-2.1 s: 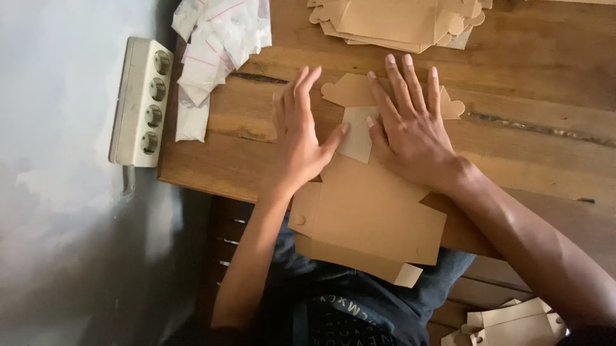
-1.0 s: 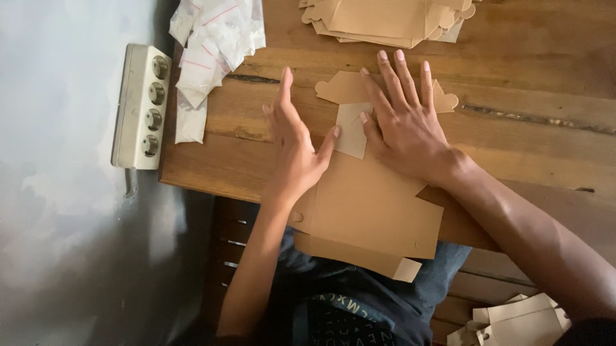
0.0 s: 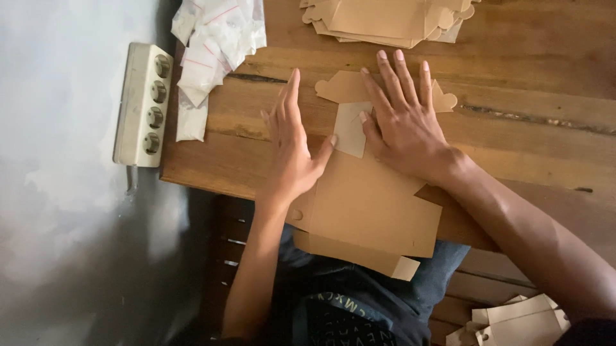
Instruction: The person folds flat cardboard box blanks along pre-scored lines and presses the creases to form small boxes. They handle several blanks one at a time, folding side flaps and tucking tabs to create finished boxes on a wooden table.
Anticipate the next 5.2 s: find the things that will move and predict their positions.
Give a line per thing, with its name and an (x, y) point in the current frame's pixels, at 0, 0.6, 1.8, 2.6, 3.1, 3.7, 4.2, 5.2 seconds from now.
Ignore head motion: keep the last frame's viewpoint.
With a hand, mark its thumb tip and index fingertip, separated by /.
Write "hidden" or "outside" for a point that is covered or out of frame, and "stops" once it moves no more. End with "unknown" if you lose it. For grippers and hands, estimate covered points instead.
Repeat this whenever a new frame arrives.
flat brown cardboard box blank: (373, 172) (374, 172) (375, 172) (377, 72) (377, 130) (379, 128) (373, 124) (359, 123)
left hand: (336, 132)/(297, 76) (348, 113)/(312, 57) (342, 139)/(337, 134) (371, 162)/(397, 154) (397, 198)/(405, 171) (421, 164)/(427, 148) (410, 191)/(435, 83) (412, 181)/(431, 77)
right hand: (363, 115)/(365, 69) (363, 115)/(366, 71) (410, 137)/(407, 69) (519, 11)/(491, 16) (430, 76)/(435, 57) (458, 51)/(455, 51) (483, 89)/(484, 94) (439, 81)/(426, 67)

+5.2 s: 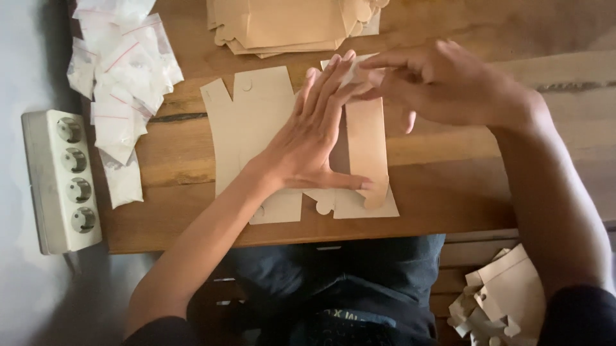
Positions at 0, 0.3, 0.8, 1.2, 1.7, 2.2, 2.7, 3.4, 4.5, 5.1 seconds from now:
left hand: (376, 189)/(365, 80) (376, 191)/(359, 95) (368, 201)/(362, 92) (370, 178)/(362, 95) (370, 180)/(362, 98) (369, 179)/(362, 96) (371, 180)/(363, 99) (369, 177)/(356, 84) stops
right hand: (373, 84)/(358, 69) (377, 174)/(387, 127) (383, 189)/(430, 138) (380, 140)/(431, 84) (376, 93)/(432, 39) (384, 175)/(418, 128) (371, 125)/(419, 68) (373, 148)/(411, 88) (373, 112)/(409, 57) (380, 117)/(406, 63)

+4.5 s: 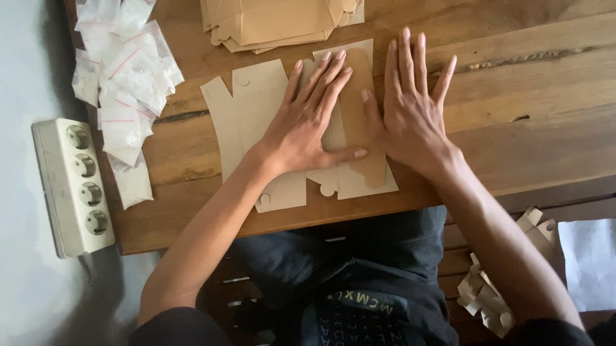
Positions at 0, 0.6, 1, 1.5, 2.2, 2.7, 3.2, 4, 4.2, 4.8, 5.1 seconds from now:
flat brown cardboard box blank: (301, 129) (301, 129) (301, 130) (302, 129) (317, 49) (318, 112) (312, 126) (305, 130) stops
left hand: (368, 156)/(348, 67) (368, 155)/(347, 67) (368, 156)/(348, 69) (357, 135)/(345, 58) (162, 24)/(277, 70) (150, 15)/(231, 34) (359, 148)/(351, 64) (362, 145)/(362, 82) (365, 165)/(361, 87) (368, 175)/(353, 78) (369, 177)/(349, 70)
right hand: (365, 92)/(394, 39) (372, 97)/(392, 43) (377, 144)/(402, 93) (368, 102)/(388, 39) (447, 82)/(459, 70) (416, 106)/(414, 101) (422, 117)/(411, 124) (374, 143)/(404, 86) (366, 116)/(407, 60) (361, 83)/(400, 26) (375, 118)/(407, 60)

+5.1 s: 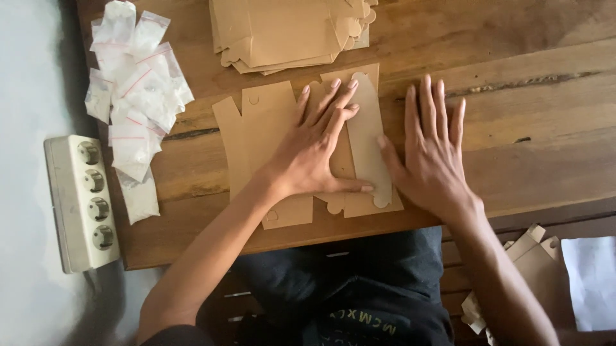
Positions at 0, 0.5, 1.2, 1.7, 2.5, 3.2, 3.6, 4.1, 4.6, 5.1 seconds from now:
flat brown cardboard box blank: (311, 149) (312, 148) (310, 149) (311, 148) (310, 149) (310, 149) (316, 150) (319, 154) (334, 173) (286, 200)
left hand: (374, 197)/(356, 94) (375, 194)/(357, 107) (373, 195)/(356, 106) (372, 194)/(356, 110) (373, 195)/(356, 109) (372, 195)/(356, 107) (363, 177)/(359, 103) (329, 250)/(315, 213) (378, 264)/(375, 239) (265, 200)/(280, 182)
right hand: (381, 140)/(412, 85) (380, 137)/(420, 81) (380, 127)/(412, 75) (385, 171)/(418, 119) (370, 87)/(406, 34) (384, 168)/(417, 116) (383, 137)/(413, 83) (398, 105)/(355, 75) (430, 132)/(428, 128) (437, 207)/(431, 184)

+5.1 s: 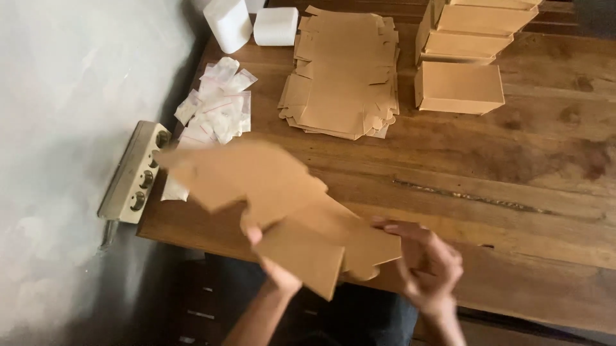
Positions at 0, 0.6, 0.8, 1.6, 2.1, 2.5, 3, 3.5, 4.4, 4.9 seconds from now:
flat brown cardboard box blank: (286, 211) (338, 176) stops
left hand: (269, 212)/(286, 204) (389, 212)/(372, 168) (372, 228)/(371, 175) (358, 244)/(368, 188) (344, 261)/(350, 251) (360, 282)/(354, 248) (356, 271)/(353, 251) (355, 268)/(351, 250) (351, 271)/(349, 250) (349, 271)/(349, 251)
right hand: (391, 248)/(390, 229) (325, 245)/(323, 246) (338, 272)/(335, 250) (354, 274)/(357, 246) (355, 251)/(380, 223) (359, 247)/(377, 216) (358, 252)/(387, 224) (358, 231)/(389, 198) (358, 251)/(391, 218) (355, 250)/(388, 217)

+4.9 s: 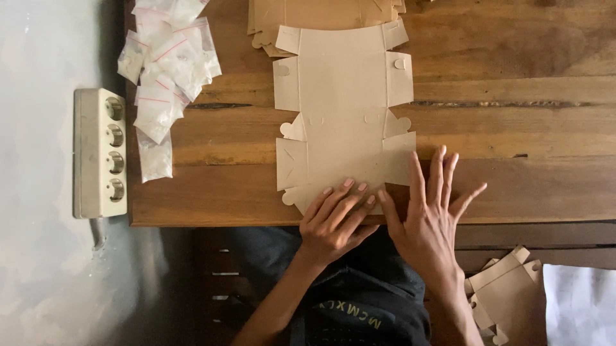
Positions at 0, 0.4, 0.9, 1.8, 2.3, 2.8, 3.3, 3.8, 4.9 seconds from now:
left hand: (379, 220)/(374, 198) (381, 218)/(374, 195) (382, 214)/(375, 197) (383, 216)/(375, 195) (382, 216)/(374, 197) (323, 233)/(281, 200) (304, 217)/(306, 200) (313, 196)/(297, 173) (310, 186)/(296, 162)
right hand: (381, 195)/(413, 151) (386, 197)/(417, 155) (381, 168)/(421, 125) (383, 188)/(423, 145) (380, 174)/(416, 129) (343, 202)/(364, 160) (329, 201)/(356, 160) (321, 198)/(352, 156) (320, 200)/(350, 156)

